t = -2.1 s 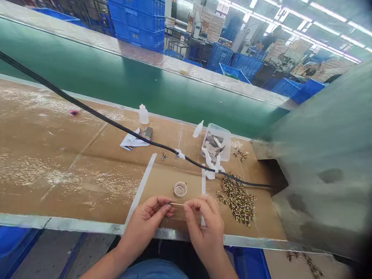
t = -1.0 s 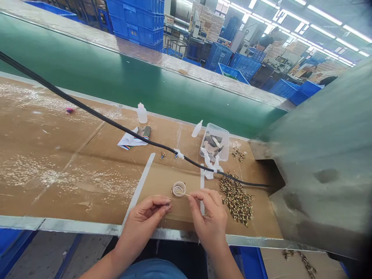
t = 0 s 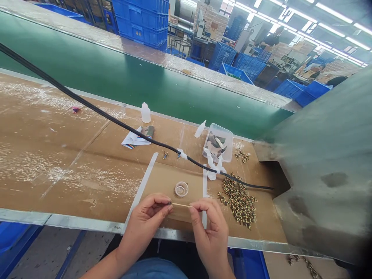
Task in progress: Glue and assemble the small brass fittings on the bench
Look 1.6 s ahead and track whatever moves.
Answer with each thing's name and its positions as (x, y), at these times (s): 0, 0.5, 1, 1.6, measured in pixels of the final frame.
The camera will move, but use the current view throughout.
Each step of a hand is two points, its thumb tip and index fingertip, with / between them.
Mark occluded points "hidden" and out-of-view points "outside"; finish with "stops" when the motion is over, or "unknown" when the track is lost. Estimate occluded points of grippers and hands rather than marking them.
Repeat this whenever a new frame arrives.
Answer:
wooden toothpick: (181, 205) (181, 205) (185, 191) (180, 205)
right hand: (195, 208)/(191, 213) (193, 208)/(190, 212) (196, 196)/(193, 196) (194, 207)/(190, 212)

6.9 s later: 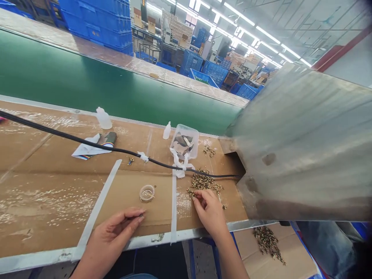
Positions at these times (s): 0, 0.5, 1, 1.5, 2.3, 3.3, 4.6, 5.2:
small dark blue cap: (143, 215) (145, 220) (146, 220) (147, 223) (149, 226) (149, 232) stops
small brass fitting: hidden (192, 199) (156, 218) (151, 222) (152, 225) (153, 230) stops
left hand: (143, 219)/(144, 215) (144, 223)/(147, 221) (143, 224)/(148, 221) (143, 225)/(149, 224) (143, 228)/(149, 227) (144, 232)/(150, 236) stops
right hand: (197, 198)/(193, 196) (193, 202)/(193, 203) (157, 221)/(158, 219) (154, 223)/(154, 226) (155, 227)/(154, 231) (156, 231)/(155, 236) (157, 231)/(155, 237) (157, 233)/(154, 239)

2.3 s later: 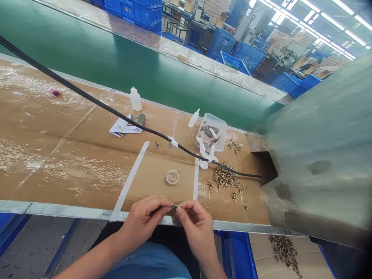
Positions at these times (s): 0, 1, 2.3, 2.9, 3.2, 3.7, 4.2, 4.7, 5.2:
left hand: (168, 208)/(173, 208) (168, 211)/(174, 216) stops

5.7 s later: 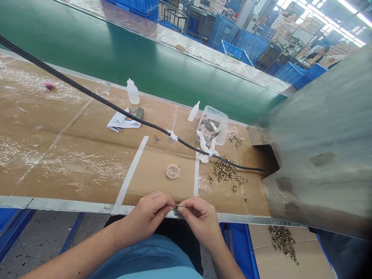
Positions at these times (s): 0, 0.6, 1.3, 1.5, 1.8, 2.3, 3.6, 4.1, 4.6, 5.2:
small dark blue cap: (175, 207) (175, 207) (177, 208) (177, 208) (176, 206) (176, 207) (175, 204) (170, 195) (154, 139) (155, 145)
small brass fitting: (177, 206) (177, 207) (179, 205) (179, 206) (177, 204) (178, 205) (177, 204) (172, 193) (157, 138) (159, 145)
left hand: (169, 206)/(174, 211) (169, 206)/(174, 212) (180, 206)/(175, 213) (181, 205)/(175, 215) (178, 203)/(172, 219) (181, 206)/(176, 216) (179, 205)/(173, 215) (171, 194)/(168, 204) (155, 140)/(153, 138) (155, 181)/(153, 174)
right hand: (180, 208)/(178, 211) (180, 208)/(178, 211) (185, 209)/(180, 207) (185, 207)/(181, 210) (182, 204)/(180, 209) (181, 203)/(181, 210) (182, 206)/(177, 204) (189, 203)/(184, 202) (220, 188)/(217, 187) (215, 181)/(211, 178)

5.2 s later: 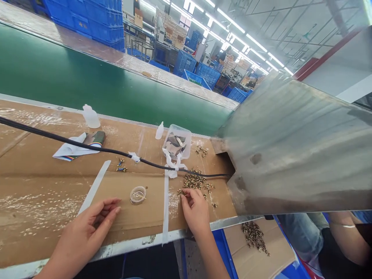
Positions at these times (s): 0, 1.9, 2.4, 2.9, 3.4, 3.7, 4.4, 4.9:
small blue cap: hidden hidden hidden hidden (145, 223) (139, 225) (135, 226) (135, 227)
left hand: (118, 211)/(117, 203) (119, 215)/(118, 205) (119, 217)/(119, 205) (118, 217)/(119, 207) (138, 234)/(143, 223) (137, 232)/(141, 223) (131, 231)/(136, 228) (131, 233)/(137, 228)

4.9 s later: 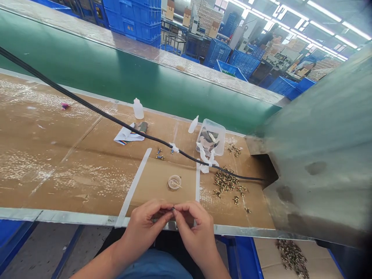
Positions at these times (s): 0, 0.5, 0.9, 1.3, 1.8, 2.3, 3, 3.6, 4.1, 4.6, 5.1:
wooden toothpick: (177, 184) (177, 184) (177, 184) (177, 184) (177, 183) (178, 190) (171, 194) (174, 193) (176, 193) (172, 195) (179, 184)
small blue cap: (173, 208) (173, 208) (173, 208) (166, 196) (165, 190) stops
left hand: (170, 213)/(174, 210) (173, 213)/(176, 208) (173, 213)/(176, 208) (165, 200)/(168, 197) (163, 194)/(166, 192) (163, 195)/(166, 192) (163, 195)/(166, 193) stops
right hand: (178, 212)/(173, 213) (180, 210)/(173, 210) (180, 208)/(174, 208) (187, 198)/(185, 194) (182, 187)/(179, 186) (191, 191)/(188, 194) (181, 197)/(177, 199) (188, 196)/(184, 198) (189, 194)/(186, 198) (185, 196)/(182, 201) (188, 188)/(185, 188)

